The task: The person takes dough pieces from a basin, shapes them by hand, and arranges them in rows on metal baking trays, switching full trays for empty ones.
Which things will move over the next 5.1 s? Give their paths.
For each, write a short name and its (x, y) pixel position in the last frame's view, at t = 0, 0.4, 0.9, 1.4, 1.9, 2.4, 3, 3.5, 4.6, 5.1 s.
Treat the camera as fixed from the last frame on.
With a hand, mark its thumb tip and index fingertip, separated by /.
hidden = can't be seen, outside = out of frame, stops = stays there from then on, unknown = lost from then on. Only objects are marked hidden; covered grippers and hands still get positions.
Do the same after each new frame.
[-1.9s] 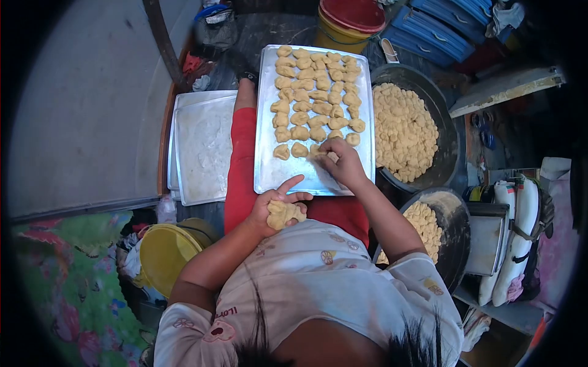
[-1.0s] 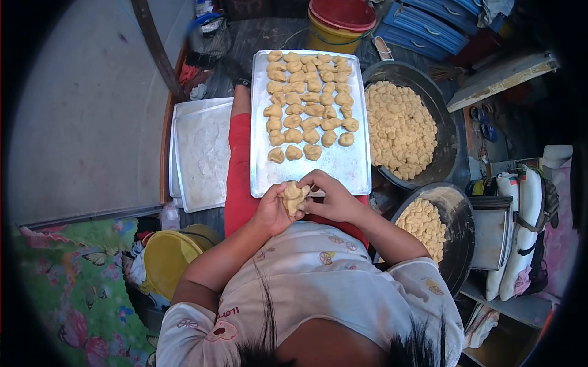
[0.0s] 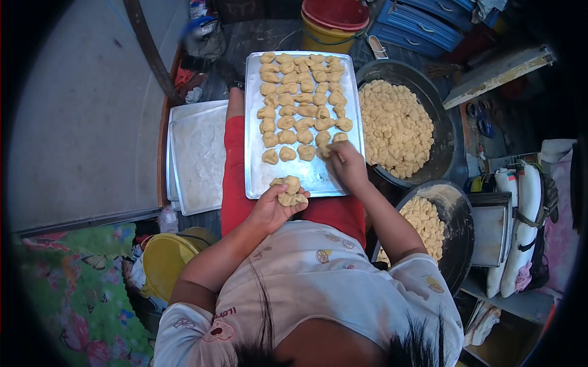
handful of dough pieces: (289, 191) (293, 193) (294, 195) (296, 196) (297, 202) (288, 203) (269, 183) hidden hidden hidden
dough piece: hidden hidden hidden hidden (328, 167) (343, 154) stops
left hand: (285, 186)/(297, 182) (288, 187)/(300, 186) (291, 187)/(303, 187) (292, 188)/(304, 187) (294, 188)/(306, 188) (291, 193)/(292, 177) (263, 175)/(270, 165) (273, 179)/(272, 168) (293, 123)/(282, 98) (287, 117)/(269, 96)
right hand: (333, 155)/(331, 147) (378, 302)/(364, 281) (377, 338)/(361, 350) (389, 330)/(390, 357) (332, 177)/(330, 162) (297, 193)/(293, 181) (277, 192)/(271, 180) (313, 173)/(312, 168) stops

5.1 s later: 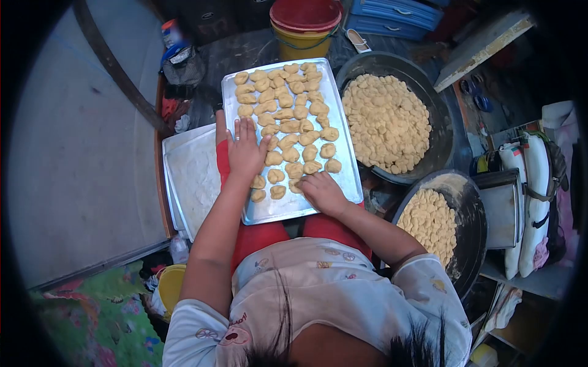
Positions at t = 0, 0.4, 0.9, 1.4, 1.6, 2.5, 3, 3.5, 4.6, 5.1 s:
handful of dough pieces: hidden hidden hidden (380, 130) (388, 133) (301, 242) (296, 244) (297, 233) stops
dough piece: hidden hidden hidden hidden hidden hidden (329, 176) (316, 189) stops
left hand: (269, 137)/(248, 119) (342, 166)/(333, 140) (362, 177)/(359, 153) (345, 200)/(349, 190) (311, 193)/(331, 200) (289, 218)/(316, 225) (290, 228)/(304, 230) (286, 215)/(303, 219) (289, 223)/(299, 219) (289, 224)/(300, 221)
right hand: (305, 194)/(299, 186) (343, 157)/(343, 149) (348, 138)/(352, 116) (377, 131)/(378, 127) (388, 145)/(391, 142) (310, 241)/(297, 215) (325, 193)/(325, 179) (314, 199)/(313, 190) (335, 190)/(337, 173) (325, 193)/(326, 177)

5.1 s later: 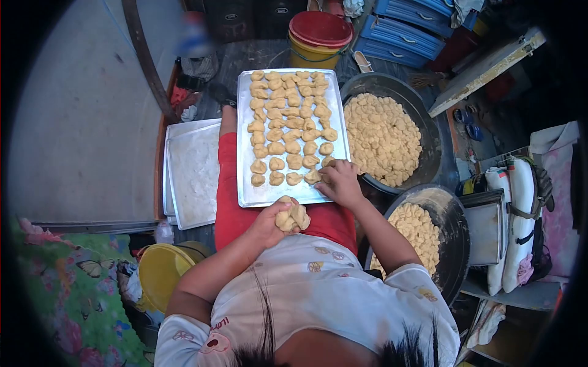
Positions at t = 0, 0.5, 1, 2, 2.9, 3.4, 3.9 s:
handful of dough pieces: (292, 215) (290, 215) (284, 211) (351, 169) hidden hidden hidden
left hand: (286, 205)/(296, 204) (284, 204)/(293, 204) (278, 200)/(287, 201) (326, 175)/(318, 143) (291, 182)/(293, 155) (281, 176)/(279, 152) (292, 193)/(293, 182)
right hand: (321, 185)/(323, 170) (330, 150)/(333, 135) (326, 118)/(326, 106) (369, 150)/(348, 147) unknown

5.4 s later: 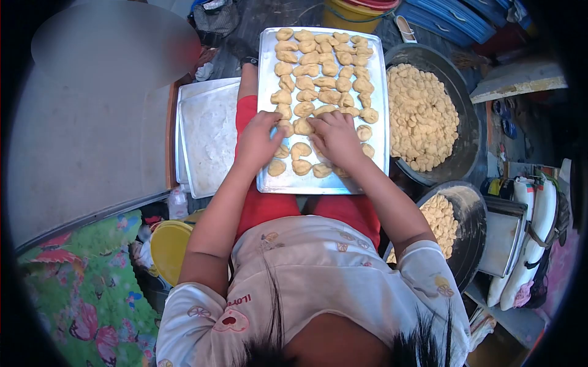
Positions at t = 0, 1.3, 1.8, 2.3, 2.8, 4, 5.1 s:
left hand: (283, 129)/(281, 119) (331, 160)/(335, 135) (332, 173)/(337, 148) (349, 145)/(349, 124) (332, 134)/(331, 114) (333, 96)/(326, 78) (325, 61)/(320, 47)
right hand: (314, 136)/(311, 122) (349, 155)/(350, 136) (359, 160)/(364, 140) (367, 128)/(370, 117) (353, 126)/(352, 110) (339, 90)/(335, 73) (331, 45)/(329, 36)

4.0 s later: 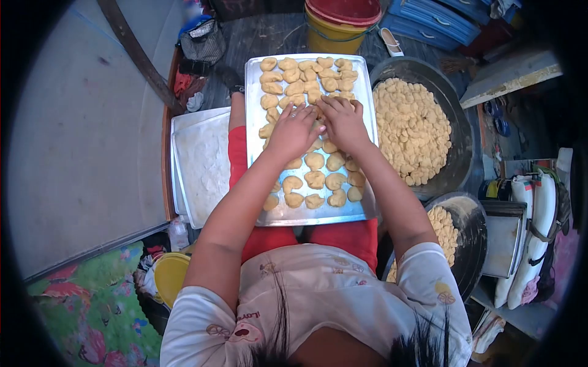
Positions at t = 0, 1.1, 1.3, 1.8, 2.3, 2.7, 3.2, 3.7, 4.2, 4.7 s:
empty metal baking tray: (204, 170) (204, 170) (204, 170) (204, 170) (204, 170) (204, 170) (215, 168) (165, 197) (148, 146) (187, 132)
left hand: (320, 126)/(312, 108) (310, 89)/(304, 75) (317, 82)/(312, 67) (327, 99)/(326, 82) (341, 120)/(337, 96) (244, 127)/(229, 111) (212, 216)/(221, 210) (141, 217)/(147, 219) (108, 239)/(108, 223) (119, 221)/(123, 198)
right hand: (326, 119)/(320, 102) (315, 72)/(312, 62) (332, 67)/(333, 62) (333, 87)/(336, 80) (334, 84)/(342, 65) (254, 121)/(255, 91) (211, 245)/(197, 227) (202, 247)/(197, 227) (222, 156)/(244, 115) (354, 194)/(357, 186)

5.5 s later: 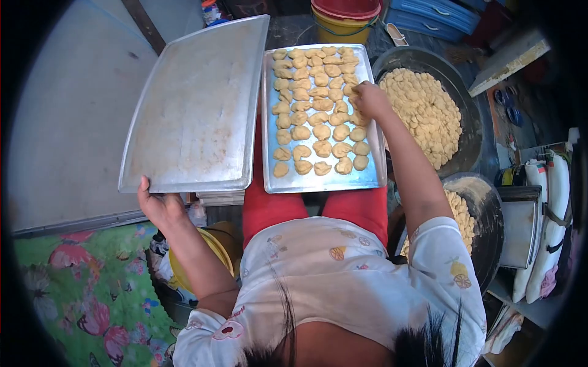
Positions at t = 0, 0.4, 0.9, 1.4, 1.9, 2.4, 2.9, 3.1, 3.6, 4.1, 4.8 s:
empty metal baking tray: (223, 101) (230, 98) (324, 113) (323, 114) (321, 116) (310, 115) (316, 116) stops
handful of dough pieces: hidden hidden hidden hidden hidden hidden hidden hidden (418, 119) (446, 109) (339, 101)
right hand: (356, 98)/(355, 87) (316, 92)/(312, 90) (379, 121)/(383, 108) (377, 122)/(385, 111) (369, 104)/(383, 78) (338, 114)/(354, 93) (400, 111)/(420, 103) (407, 127)/(431, 117) (410, 128)/(418, 115) (439, 113)/(446, 105) (349, 106)/(346, 81)

